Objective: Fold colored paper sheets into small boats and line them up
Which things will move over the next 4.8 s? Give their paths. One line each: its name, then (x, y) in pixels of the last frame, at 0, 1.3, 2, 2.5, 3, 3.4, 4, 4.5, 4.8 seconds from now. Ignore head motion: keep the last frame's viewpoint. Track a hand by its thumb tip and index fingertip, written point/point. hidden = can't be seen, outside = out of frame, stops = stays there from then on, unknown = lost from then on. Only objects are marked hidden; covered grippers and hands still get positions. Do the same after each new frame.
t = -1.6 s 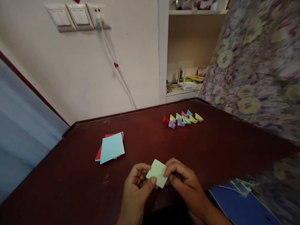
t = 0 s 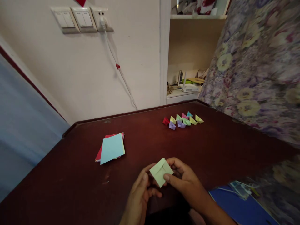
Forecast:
light green paper boat: (161, 172) (160, 178) (159, 177) (166, 184) (165, 187) (159, 183) (155, 181) (157, 183) (155, 179)
left hand: (148, 171)/(157, 165) (157, 177)/(151, 168) (165, 177)/(161, 182) (166, 184)/(162, 171) (164, 189)/(162, 172) (159, 181)/(159, 172) (145, 172)/(157, 169) (159, 178)/(157, 189) (158, 177)/(155, 191)
right hand: (162, 176)/(161, 171) (162, 175)/(164, 182) (166, 175)/(169, 186) (169, 176)/(168, 187) (167, 185)/(168, 185) (165, 185)/(158, 194) (158, 177)/(159, 178) (158, 172)/(163, 185) (157, 172)/(161, 183)

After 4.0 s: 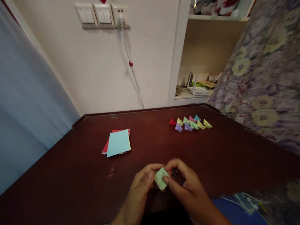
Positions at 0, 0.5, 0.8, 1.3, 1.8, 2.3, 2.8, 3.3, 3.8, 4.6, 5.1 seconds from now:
light green paper boat: (162, 179) (164, 181) (162, 177) (157, 169) (165, 180) (164, 179) (162, 171) (161, 171) (162, 169) (164, 176) (161, 166)
left hand: (153, 169)/(164, 168) (166, 177)/(164, 188) (165, 176)/(161, 189) (161, 171)/(160, 175) (164, 178)/(165, 185) (159, 172)/(158, 179) (153, 168)/(154, 171) (151, 164)/(150, 168) (152, 168)/(149, 164) (163, 178)/(154, 170) (152, 164)/(151, 154)
right hand: (165, 176)/(166, 176) (166, 171)/(170, 184) (165, 171)/(168, 182) (163, 172)/(163, 172) (167, 177)/(167, 184) (166, 172)/(167, 179) (172, 168)/(172, 171) (171, 167)/(171, 171) (172, 166)/(172, 170) (169, 175)/(171, 174) (174, 168)/(173, 171)

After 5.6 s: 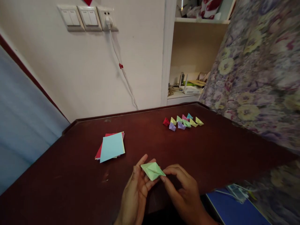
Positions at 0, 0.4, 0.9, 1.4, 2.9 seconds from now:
light green paper boat: (153, 171) (154, 171) (153, 189) (155, 185) (157, 157)
left hand: (135, 163)/(146, 155) (133, 162)/(148, 156) (147, 166)/(165, 171) (148, 167)/(162, 166) (133, 159)/(144, 153)
right hand: (166, 176)/(162, 176) (166, 171)/(165, 172) (163, 175)/(164, 179) (164, 170)/(161, 167) (170, 169)/(164, 169)

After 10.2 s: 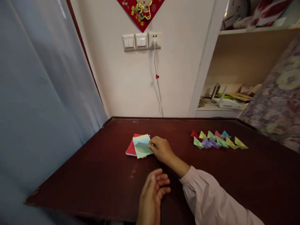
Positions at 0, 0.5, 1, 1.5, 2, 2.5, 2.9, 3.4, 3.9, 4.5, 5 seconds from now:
light blue paper sheet: (142, 142) (168, 185) (183, 193) (186, 194) (190, 173) (191, 177) (194, 171) (189, 173) (185, 180) (184, 176) (185, 180)
left hand: (152, 172)/(160, 170) (157, 162)/(165, 161) (167, 170)/(166, 168) (170, 169)/(173, 168) (183, 181)/(162, 156) (185, 182)/(169, 163) (193, 199)/(192, 184) (184, 184)/(180, 171) (182, 183)/(178, 175) (181, 179)/(177, 171) (183, 184)/(178, 172)
right hand: (149, 146)/(149, 146) (189, 197)/(178, 195) (197, 195)/(195, 188) (198, 201)/(195, 200) (201, 187)/(199, 188) (199, 180)/(198, 186) (200, 176)/(197, 179) (189, 182)/(184, 187) (195, 182)/(187, 178) (197, 181)/(191, 173) (196, 206)/(187, 193)

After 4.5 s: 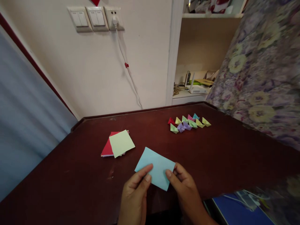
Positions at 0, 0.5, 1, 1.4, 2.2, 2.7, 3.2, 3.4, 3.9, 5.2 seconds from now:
light blue paper sheet: (156, 168) (158, 171) (159, 167) (159, 167) (159, 201) (160, 198) (157, 179) (158, 167) (161, 162) (160, 174)
left hand: (151, 173)/(150, 165) (155, 176)/(152, 165) (159, 180)/(155, 165) (161, 180)/(157, 166) (166, 205)/(159, 186) (165, 187)/(161, 197) (146, 170)/(143, 164) (149, 179)/(150, 178) (156, 179)/(154, 169) (157, 183)/(154, 170)
right hand: (167, 169)/(163, 163) (169, 192)/(158, 184) (164, 177)/(166, 180) (163, 176)/(169, 170) (167, 200)/(155, 171) (166, 173)/(171, 188) (164, 173)/(171, 189) (167, 170)/(169, 182) (162, 182)/(155, 174) (173, 191)/(159, 188)

